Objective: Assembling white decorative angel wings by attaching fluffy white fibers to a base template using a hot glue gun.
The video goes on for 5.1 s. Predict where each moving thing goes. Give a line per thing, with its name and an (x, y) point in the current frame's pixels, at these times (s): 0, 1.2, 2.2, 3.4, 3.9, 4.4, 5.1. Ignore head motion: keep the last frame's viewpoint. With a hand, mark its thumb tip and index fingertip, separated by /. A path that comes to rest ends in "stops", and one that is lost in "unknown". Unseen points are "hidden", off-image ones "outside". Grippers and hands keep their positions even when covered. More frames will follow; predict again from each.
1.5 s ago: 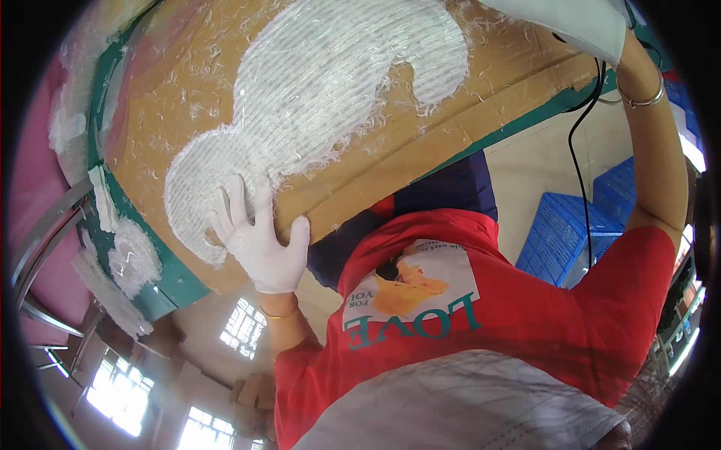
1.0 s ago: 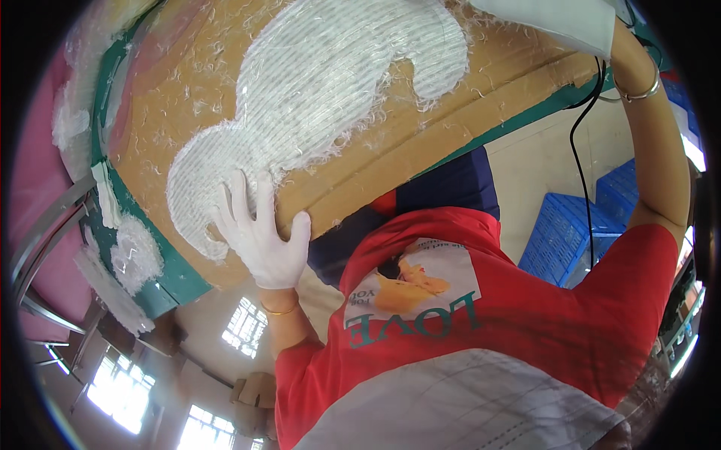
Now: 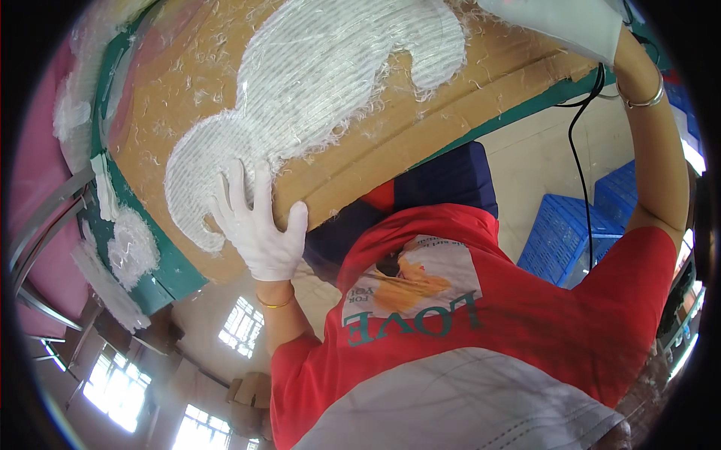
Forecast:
black hot glue gun: hidden (518, 51) outside outside (531, 29) (529, 49) (524, 55)
left hand: (299, 205)/(263, 161) (298, 205)/(267, 160) (298, 204)/(268, 159) (471, 144)/(460, 88) (465, 126)/(443, 76) (455, 132)/(424, 76) (453, 137)/(427, 81)
right hand: outside (509, 76)/(513, 51) (510, 12)/outside (504, 17)/outside (512, 59)/(520, 44) (507, 82)/(515, 65) (501, 85)/(510, 69)

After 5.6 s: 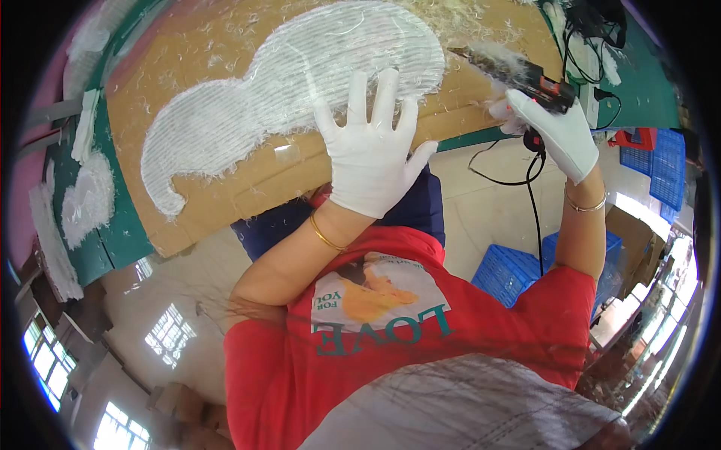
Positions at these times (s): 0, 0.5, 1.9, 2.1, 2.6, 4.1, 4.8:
black hot glue gun: (532, 83) (542, 40) hidden hidden hidden (529, 54) (529, 54)
left hand: (425, 144)/(414, 95) (421, 137)/(403, 102) (266, 108)/(252, 66) (273, 110)/(256, 53) (270, 97)/(267, 10) (320, 66)/(342, 36) (343, 58)/(341, 1)
right hand: (509, 89)/(508, 97) (548, 63)/(566, 33) (300, 59)/(277, 53) (302, 47)/(268, 20) (312, 47)/(271, 15) (420, 112)/(390, 77) (355, 138)/(351, 77)

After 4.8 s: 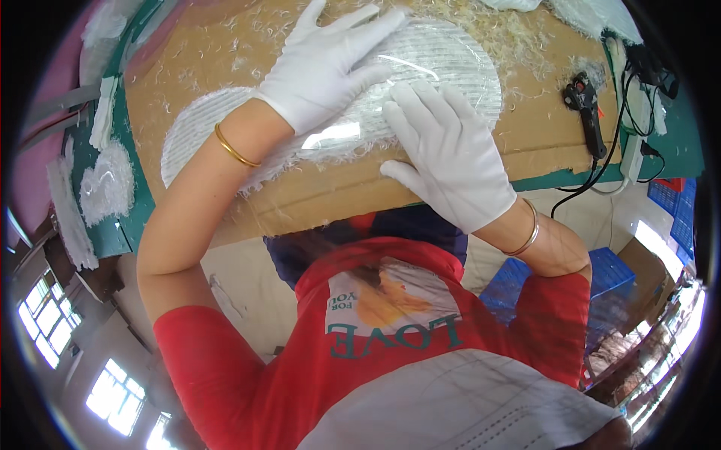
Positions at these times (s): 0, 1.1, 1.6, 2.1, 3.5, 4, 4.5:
left hand: (387, 78)/(390, 9) (413, 69)/outside (406, 59)/(471, 19) (385, 68)/(441, 48) (460, 84)/(480, 98) (462, 85)/(483, 96) (433, 118)/(468, 84)
right hand: (390, 167)/(394, 101) (375, 166)/(388, 107) (372, 167)/(385, 109) (424, 169)/(434, 119) (473, 149)/(499, 111) (543, 167)/(569, 135) (527, 121)/(519, 88)

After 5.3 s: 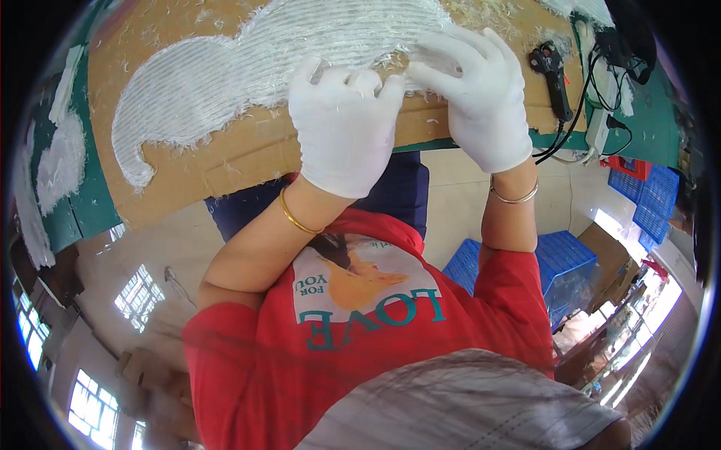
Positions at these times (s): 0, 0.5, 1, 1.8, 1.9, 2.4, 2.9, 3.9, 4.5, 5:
black hot glue gun: (551, 71) (551, 71) (551, 71) (551, 71) (551, 71) (551, 71) (551, 71) (591, 90) (519, 96) (540, 73)
left hand: (383, 98)/(387, 90) (410, 117)/(405, 87) (401, 116)/(394, 89) (387, 51)/(386, 40) (390, 50)/(389, 40) (402, 55)/(407, 41) (411, 47)/(428, 28) (400, 166)/(408, 102) (229, 180)/(218, 152) (215, 197)/(197, 175)
right hand: (456, 81)/(420, 67) (480, 79)/(442, 61) (458, 76)/(435, 66) (479, 89)/(431, 51) (476, 88)/(441, 52) (495, 98)/(455, 55) (466, 94)/(423, 67) (578, 92)/(592, 79) (484, 124)/(488, 81) (508, 99)/(515, 70)

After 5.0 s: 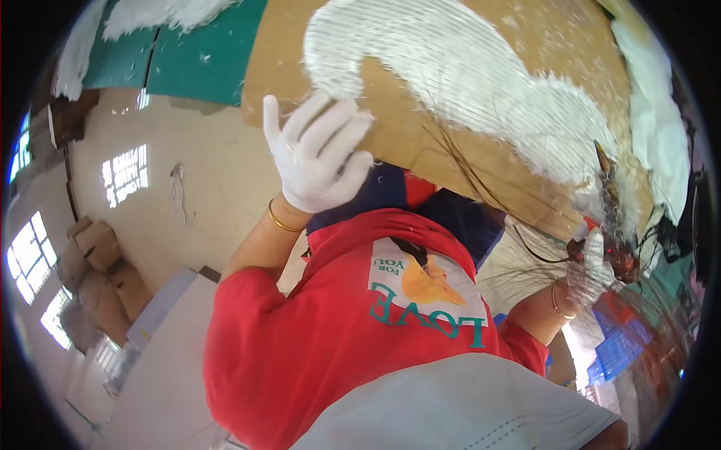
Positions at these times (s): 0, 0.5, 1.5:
black hot glue gun: (614, 219) (648, 233) (628, 232)
left hand: (361, 151)/(368, 122) (389, 164)/(404, 139) (555, 227)/(582, 187)
right hand: (590, 224)/(602, 207) (633, 233)/(633, 222) (601, 229)/(604, 213)

